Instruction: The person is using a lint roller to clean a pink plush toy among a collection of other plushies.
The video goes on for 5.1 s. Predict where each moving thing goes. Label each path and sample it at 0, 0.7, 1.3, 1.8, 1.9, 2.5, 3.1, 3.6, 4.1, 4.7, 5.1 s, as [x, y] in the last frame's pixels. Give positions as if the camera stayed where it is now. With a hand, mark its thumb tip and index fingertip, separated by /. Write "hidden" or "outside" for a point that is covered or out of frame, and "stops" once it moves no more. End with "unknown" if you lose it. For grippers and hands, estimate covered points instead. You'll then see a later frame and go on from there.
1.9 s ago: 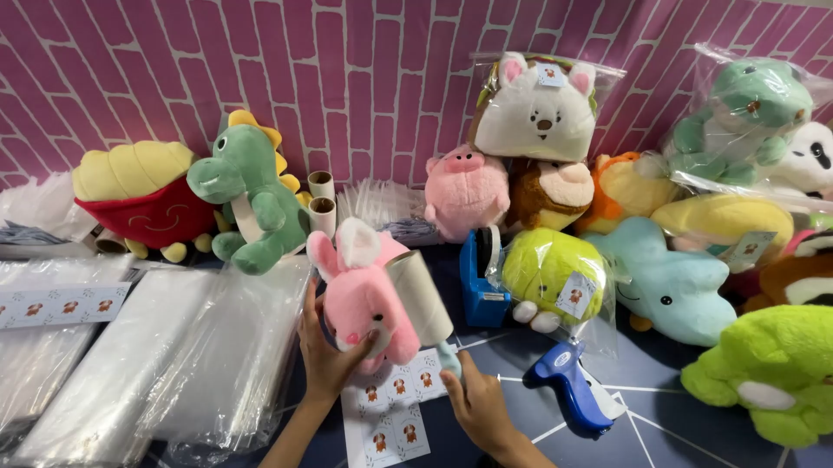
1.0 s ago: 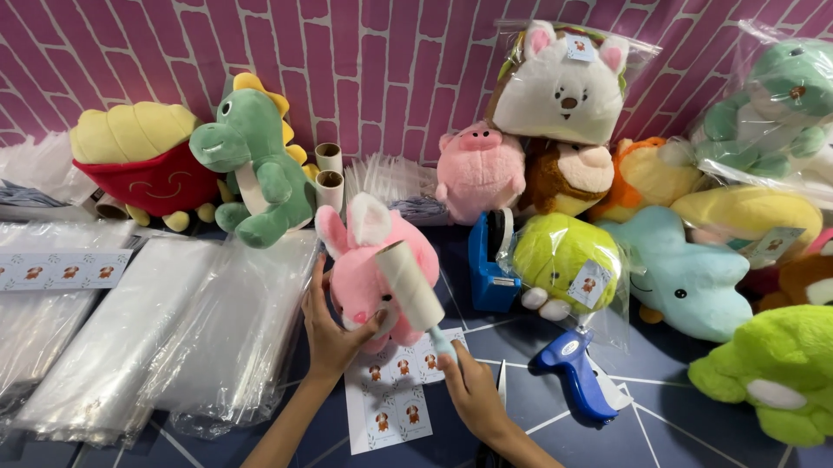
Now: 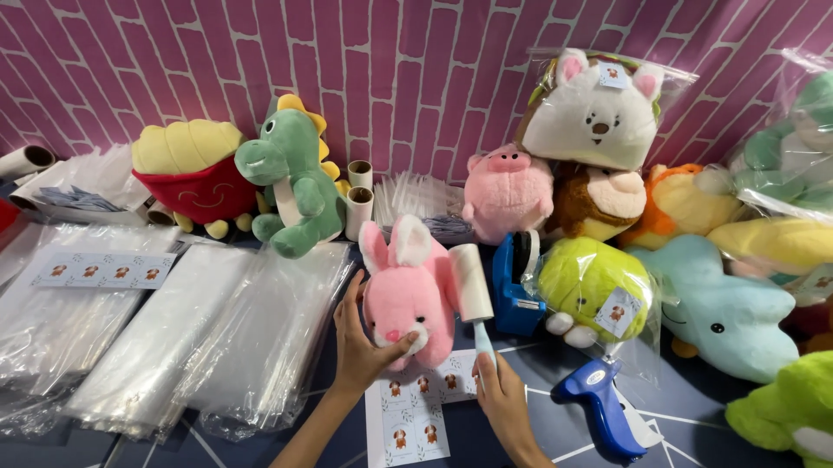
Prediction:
pink bunny plush: [405, 299] [425, 305] [423, 296] [424, 296] [424, 295] [427, 281] stops
lint roller with light blue handle: [474, 295] [487, 301] [464, 350] [447, 374] [453, 371] [449, 365] [441, 362] [457, 345] [464, 360] [462, 357] [457, 364]
left hand: [417, 336]/[361, 276] [434, 369]/[394, 288] [415, 371]/[389, 304] [399, 358]/[382, 320] [399, 360]/[382, 331] [404, 345]/[378, 327] [404, 351]/[382, 331] [411, 350]/[379, 326] [393, 333]/[378, 326] stops
right hand: [484, 353]/[479, 379] [519, 356]/[514, 338] [508, 384]/[508, 360] [500, 390]/[500, 369] [501, 390]/[502, 368] [497, 395]/[498, 369] [493, 409]/[500, 385] [500, 404]/[505, 380] [507, 388]/[509, 369] [521, 374]/[516, 355] [514, 381]/[512, 359]

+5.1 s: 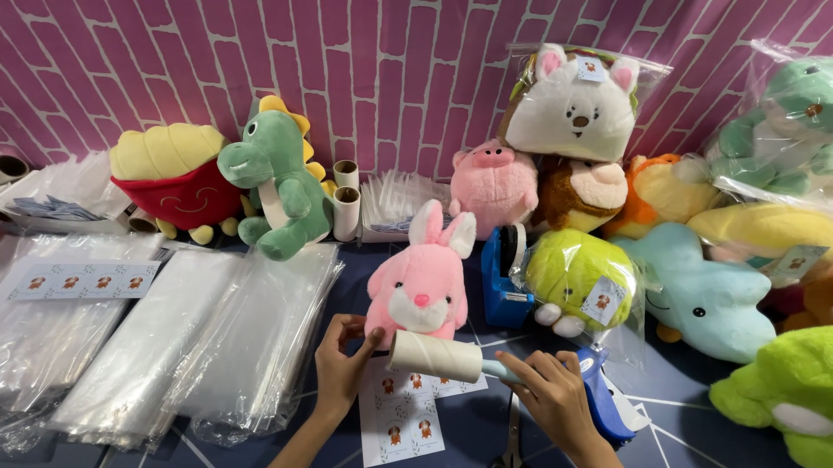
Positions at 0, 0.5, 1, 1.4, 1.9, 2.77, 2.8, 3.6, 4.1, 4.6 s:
lint roller with light blue handle: [449, 359] [445, 359] [445, 357] [443, 379] [452, 357] [476, 333] [474, 330] [470, 343] [454, 359] [452, 356]
right hand: [506, 373]/[503, 351] [498, 385]/[495, 364] [499, 391]/[492, 374] [499, 397]/[486, 416] [505, 388]/[498, 364] [511, 375]/[509, 352] [512, 372]/[510, 349] [512, 378]/[511, 355] [506, 378]/[505, 356] [501, 384]/[504, 364]

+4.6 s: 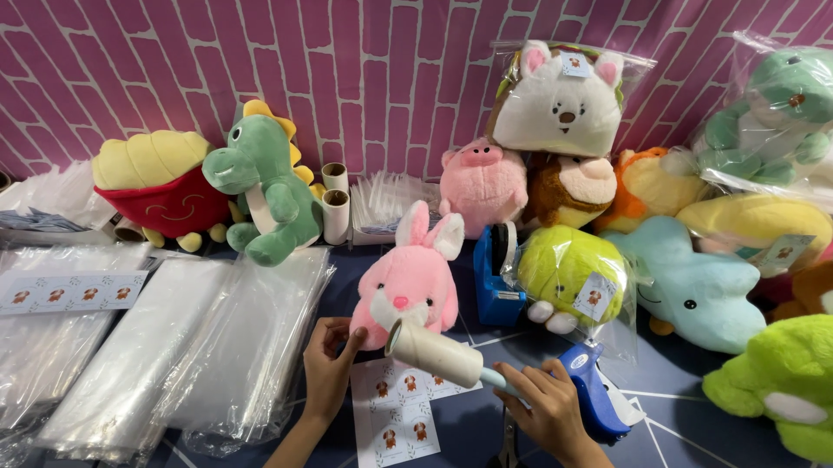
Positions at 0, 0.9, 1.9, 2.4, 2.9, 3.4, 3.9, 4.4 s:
lint roller with light blue handle: [445, 359] [434, 369] [436, 367] [433, 379] [440, 363] [450, 368] [465, 343] [464, 353]
right hand: [495, 385]/[498, 365] [487, 392]/[489, 372] [488, 395]/[488, 379] [486, 403]/[489, 385] [493, 391]/[495, 373] [498, 391]/[501, 370] [514, 367]/[515, 348] [519, 365]/[518, 349]

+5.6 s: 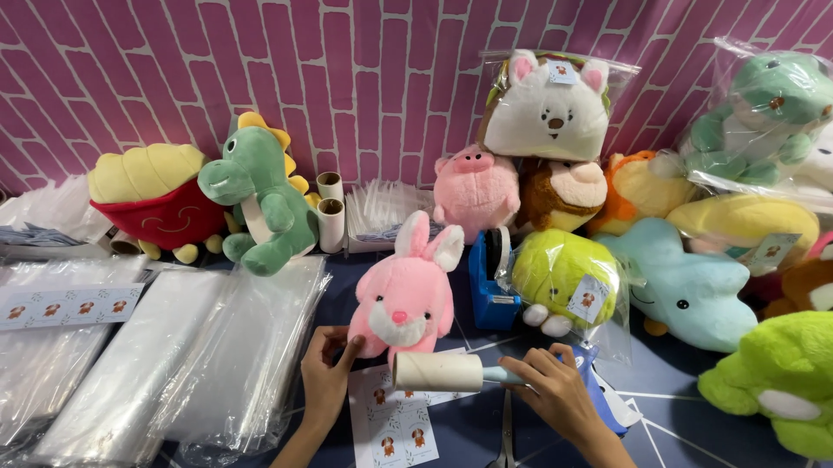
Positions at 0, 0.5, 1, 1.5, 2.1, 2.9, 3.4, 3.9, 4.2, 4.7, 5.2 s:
lint roller with light blue handle: [450, 373] [442, 374] [440, 369] [428, 386] [425, 375] [425, 379] [433, 377] [421, 389] [421, 378] [438, 361] [418, 390]
left hand: [361, 336]/[354, 334] [365, 338]/[356, 335] [376, 347]/[363, 335] [370, 344]/[360, 332] [368, 343]/[360, 332] [369, 343]/[360, 332] [370, 345]/[361, 333] [370, 343]/[360, 335] [369, 347]/[362, 335] [379, 351]/[364, 338] [370, 344]/[361, 335]
right hand: [507, 375]/[503, 362] [499, 377]/[497, 365] [490, 396]/[494, 379] [477, 421]/[478, 401] [472, 418]/[478, 396] [473, 418]/[480, 399] [478, 418]/[482, 395] [475, 414]/[480, 399] [472, 416]/[480, 401] [483, 412]/[487, 390] [474, 407]/[478, 390]

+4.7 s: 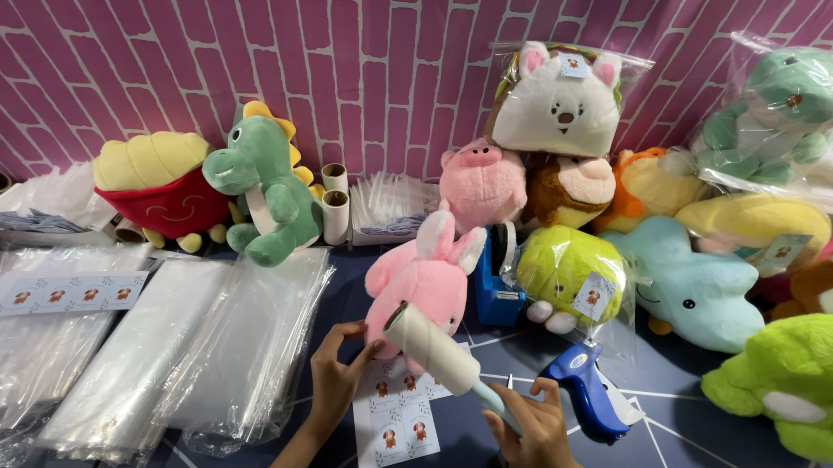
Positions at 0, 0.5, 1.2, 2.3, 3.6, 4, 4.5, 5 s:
pink bunny plush: [419, 292] [415, 289] [412, 284] [411, 289] [402, 275] [418, 261] [428, 259] [410, 287]
lint roller with light blue handle: [441, 356] [420, 385] [446, 372] [455, 368] [462, 355] [480, 329] [498, 310] [483, 306]
left hand: [382, 346]/[367, 332] [373, 338]/[364, 329] [368, 332]/[359, 326] [366, 331]/[358, 324] [351, 304]/[354, 306] [367, 263]/[374, 253] [404, 251]/[403, 230] [443, 256]/[424, 232]
right hand: [486, 409]/[490, 386] [476, 403]/[480, 387] [499, 375]/[497, 363] [511, 372]/[506, 357] [500, 375]/[504, 359] [513, 364]/[516, 343] [528, 352]/[532, 333] [512, 353]/[516, 340]

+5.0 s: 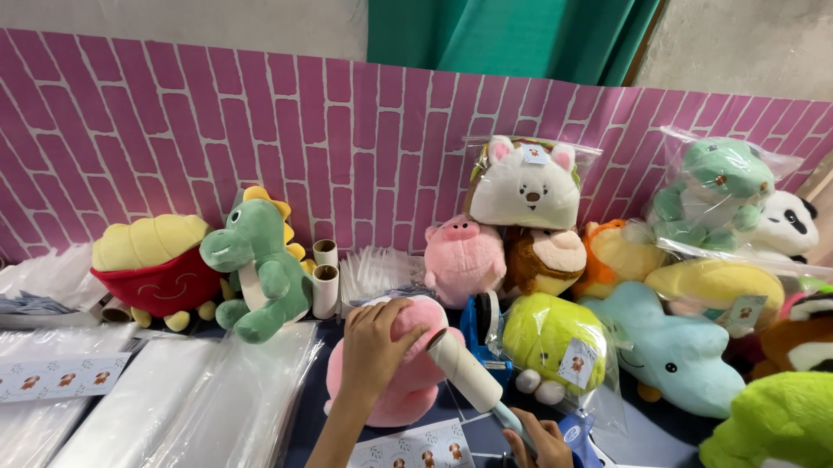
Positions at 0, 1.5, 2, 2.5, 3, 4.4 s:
pink bunny plush: [397, 361] [376, 360] stops
lint roller with light blue handle: [471, 380] [431, 367] [412, 404] [407, 410] [420, 389] [446, 366]
left hand: [428, 328]/[409, 305] [352, 356]/[336, 364] [345, 352]/[326, 369] [350, 359]/[322, 377] [349, 362]/[321, 378] [342, 355]/[314, 378]
right hand: [503, 430]/[507, 414] [457, 430]/[469, 416] [451, 447]/[457, 427] [450, 451]/[454, 431] [459, 440]/[460, 419] [474, 423]/[474, 413]

